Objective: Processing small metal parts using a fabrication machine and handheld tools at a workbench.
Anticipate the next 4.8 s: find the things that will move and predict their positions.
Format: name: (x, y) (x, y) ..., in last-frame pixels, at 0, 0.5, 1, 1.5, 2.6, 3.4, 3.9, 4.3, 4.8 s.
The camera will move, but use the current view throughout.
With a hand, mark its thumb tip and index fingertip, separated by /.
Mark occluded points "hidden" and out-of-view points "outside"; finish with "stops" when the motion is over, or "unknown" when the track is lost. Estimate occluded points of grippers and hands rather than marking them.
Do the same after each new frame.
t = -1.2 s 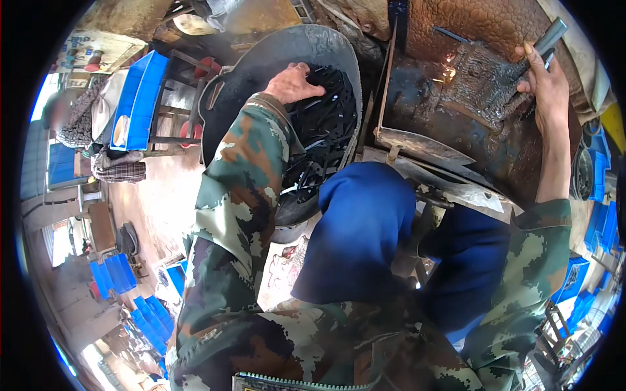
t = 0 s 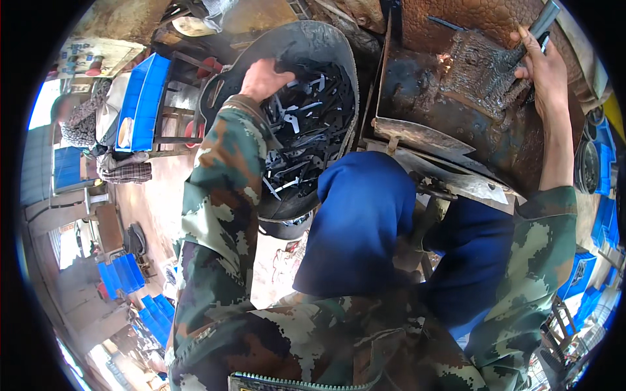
metal lever handle with rusty clamp plate: (521, 49) (521, 48) (520, 48) (518, 48) (520, 46) (517, 48) (528, 49) (536, 42) (543, 34)
handful of flat black metal parts: hidden (238, 90) (236, 86) (215, 78) (284, 168) (251, 164) (330, 81) (549, 21) (531, 43)
left hand: (287, 79)/(275, 71) (254, 91)/(254, 88) (256, 85)/(256, 82) (240, 70)/(238, 71) (290, 173)/(286, 164) (256, 164)/(257, 161) (325, 94)/(332, 86) (545, 45)/(542, 43) (529, 59)/(528, 53)

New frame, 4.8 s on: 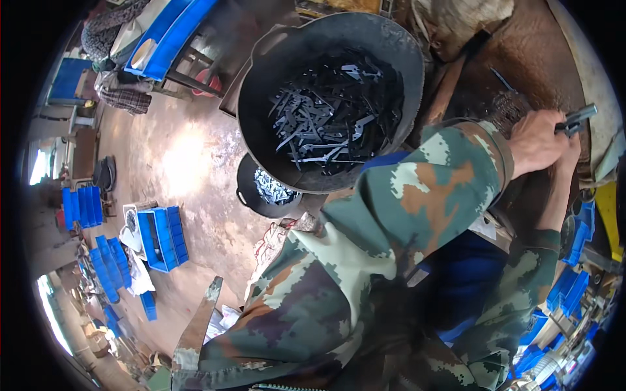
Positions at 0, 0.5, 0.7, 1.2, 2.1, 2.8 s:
metal lever handle with rusty clamp plate: (572, 119) (546, 186) (512, 227) (489, 221) stops
handful of flat black metal parts: (565, 126) (564, 115) (553, 124) (549, 130) (540, 141) (497, 130)
flat dark metal strip: hidden hidden hidden (548, 195) (557, 178) (556, 184)
left hand: (560, 136)/(559, 131) (551, 123)/(542, 123) (541, 130)/(533, 127) (502, 138)/(497, 131) (539, 151)/(533, 154) (487, 132)/(488, 126)
right hand: (560, 124)/(559, 116) (546, 169)/(547, 163) (503, 216)/(507, 204) (535, 194)/(532, 187) (549, 167)/(545, 163) (549, 176)/(542, 173)

